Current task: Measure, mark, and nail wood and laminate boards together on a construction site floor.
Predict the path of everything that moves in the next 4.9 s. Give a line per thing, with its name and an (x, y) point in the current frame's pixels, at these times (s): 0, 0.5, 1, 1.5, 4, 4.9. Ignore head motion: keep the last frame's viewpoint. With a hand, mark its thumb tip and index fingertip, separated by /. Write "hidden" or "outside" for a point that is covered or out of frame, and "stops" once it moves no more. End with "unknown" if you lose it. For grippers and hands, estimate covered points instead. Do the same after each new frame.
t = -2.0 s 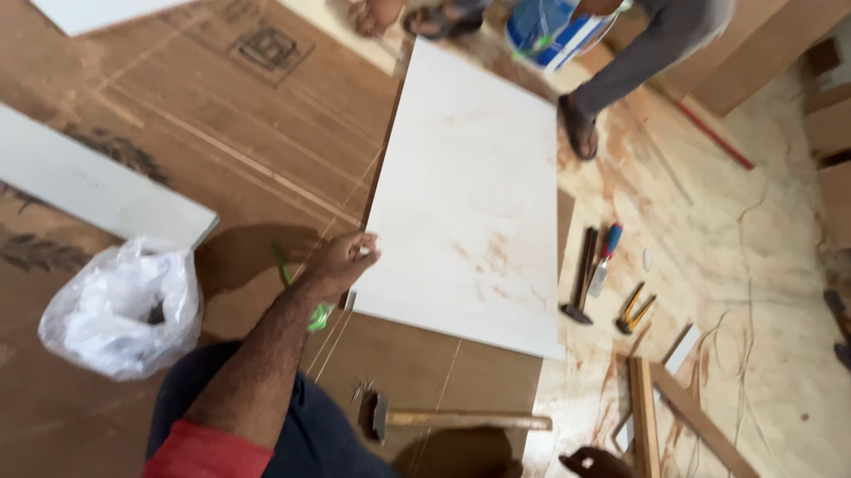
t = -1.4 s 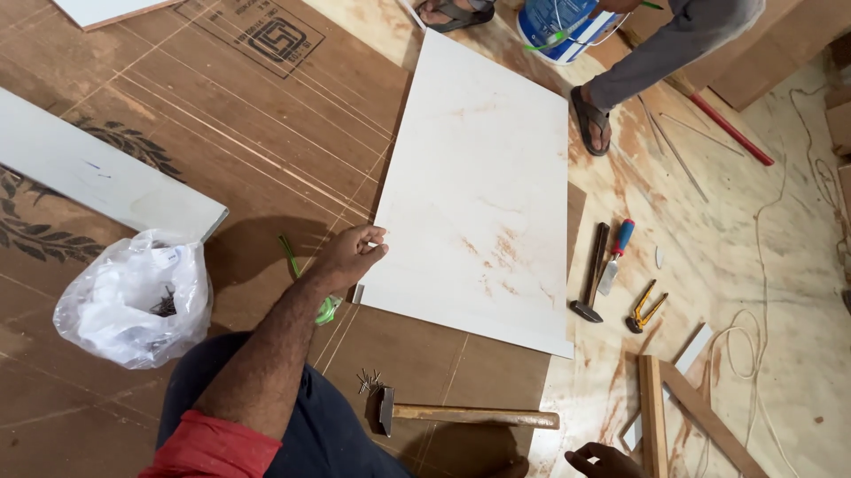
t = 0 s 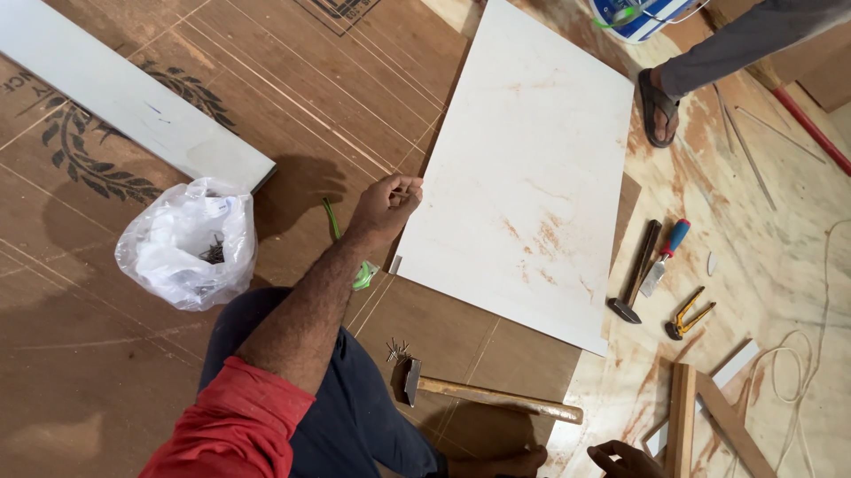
long thin white strip: hidden hidden hidden hidden (520, 300) (581, 435)
left hand: (423, 195)/(419, 185) (421, 196)/(419, 188) (423, 202)/(420, 193) (406, 214)/(401, 204) (427, 262)/(428, 249) (548, 373)/(540, 363)
right hand: (592, 447)/(599, 456) (587, 449)/(592, 452) (583, 449)/(588, 451) (573, 454)/(574, 458) outside outside

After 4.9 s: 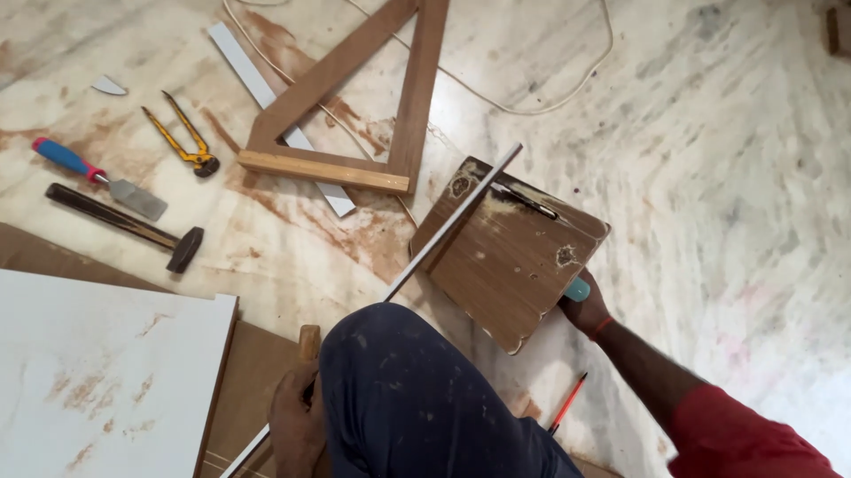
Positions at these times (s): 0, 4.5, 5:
teal power saw with wooden base plate: (509, 252) (507, 194) (507, 194)
short wooden offcut: hidden (433, 68) (462, 51)
right hand: (550, 284)/(550, 262) (337, 60)/(382, 43) (427, 60)/(465, 62)

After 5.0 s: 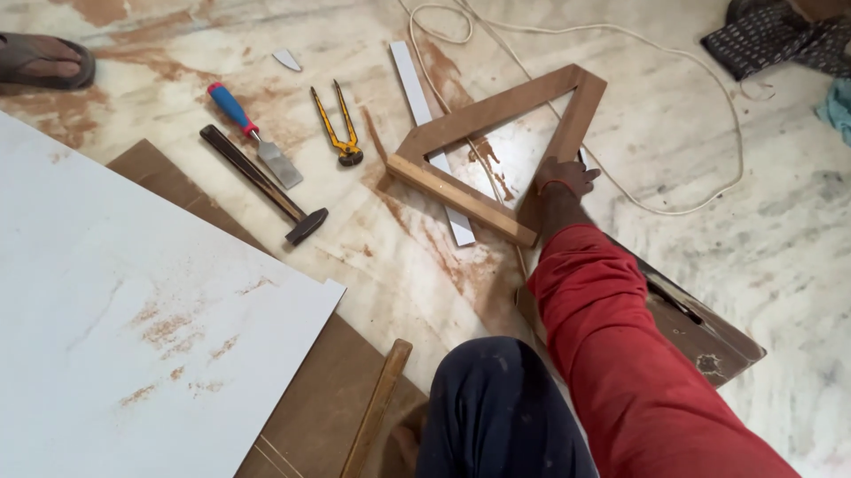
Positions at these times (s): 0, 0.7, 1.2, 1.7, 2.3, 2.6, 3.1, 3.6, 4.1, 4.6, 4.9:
short wooden offcut: (582, 159) (470, 320) outside outside outside outside outside outside outside outside hidden
flat white laminate strip: (282, 385) (282, 385) (282, 385) (282, 385) (282, 385) (356, 408) (340, 435) (339, 435) (333, 434) stops
right hand: (552, 155)/(582, 169) (355, 314)/(352, 289) outside outside (417, 318)/(413, 271) (425, 298)/(446, 263) (424, 305)/(436, 291) (421, 302)/(433, 290) (413, 305)/(408, 278) (386, 385)/(362, 374) (383, 379)/(365, 367)

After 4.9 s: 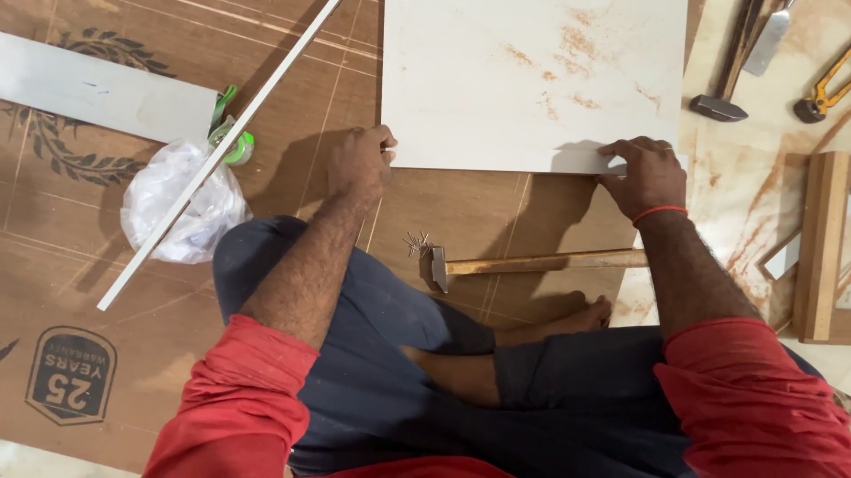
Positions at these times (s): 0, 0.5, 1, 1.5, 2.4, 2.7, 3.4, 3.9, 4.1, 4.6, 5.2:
short wooden offcut: hidden hidden hidden hidden hidden hidden hidden (398, 153) (402, 152) (402, 149) (357, 161)
flat white laminate strip: (535, 161) (542, 164) (538, 165) (541, 162) (540, 163) (542, 169) (501, 175) (499, 179) (503, 178) (502, 176) (523, 160)
left hand: (391, 155)/(389, 148) (395, 170)/(395, 144) (400, 174)/(393, 149) (400, 174)/(395, 148) (395, 169)/(396, 147) (389, 162)/(395, 152) (384, 158)/(398, 149) (394, 154)/(395, 155) (399, 150)/(393, 151) (396, 150)/(393, 152) (425, 210)/(425, 205)
right hand: (602, 178)/(606, 155) (604, 181)/(608, 160) (606, 181)/(608, 160) (606, 179)/(609, 157) (530, 185)/(521, 155) (438, 182)/(428, 153) (436, 170)/(422, 160) (437, 175)/(423, 160) (437, 175)/(424, 161) (431, 174)/(422, 165) (436, 177)/(428, 158)

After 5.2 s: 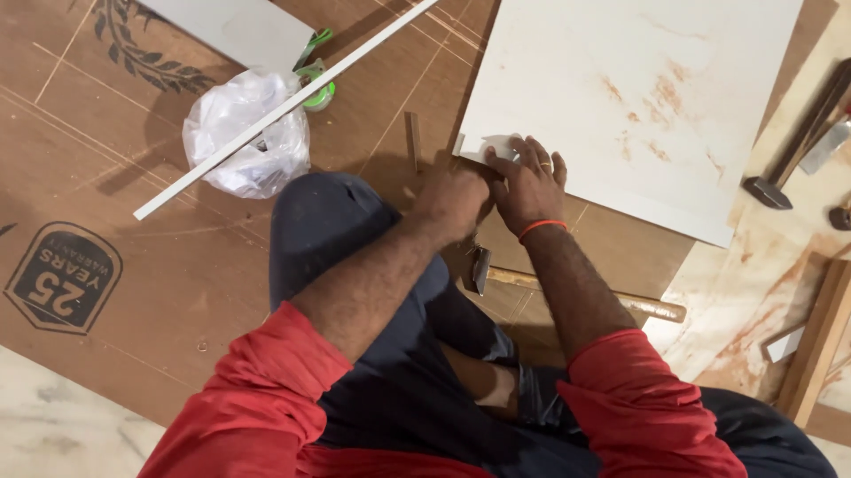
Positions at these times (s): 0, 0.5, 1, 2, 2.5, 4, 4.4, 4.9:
hammer with light wooden handle: (532, 281) (532, 281) (557, 292) (641, 183) (583, 191) (510, 200) (523, 187) (558, 185)
flat white laminate strip: (592, 190) (601, 192) (617, 212) stops
left hand: (473, 209)/(473, 204) (478, 230)/(477, 222) (476, 154)/(479, 148) (474, 150)/(478, 146) (480, 153)/(484, 148) (472, 155)/(474, 135) (476, 157)/(475, 135) (473, 170)/(489, 126)
right hand: (491, 180)/(488, 159) (495, 188)/(497, 152) (573, 314)/(573, 280) (656, 264)/(637, 259) (611, 266)/(601, 266) (527, 250)/(542, 250) (534, 244)/(549, 245) (556, 242)/(567, 233)

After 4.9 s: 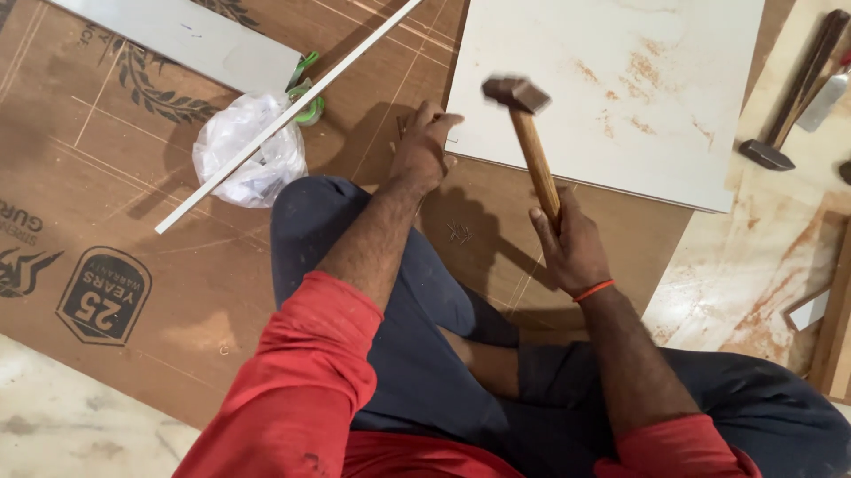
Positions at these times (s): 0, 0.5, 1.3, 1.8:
hammer with light wooden handle: (535, 159) (538, 164) (497, 165) (520, 177)
left hand: (452, 159)/(458, 114) (448, 153)/(456, 131) (441, 156)/(452, 129) (399, 136)/(377, 108)
right hand: (531, 212)/(543, 202) (536, 210)/(551, 211) (521, 211)/(541, 217) (530, 225)/(558, 226)

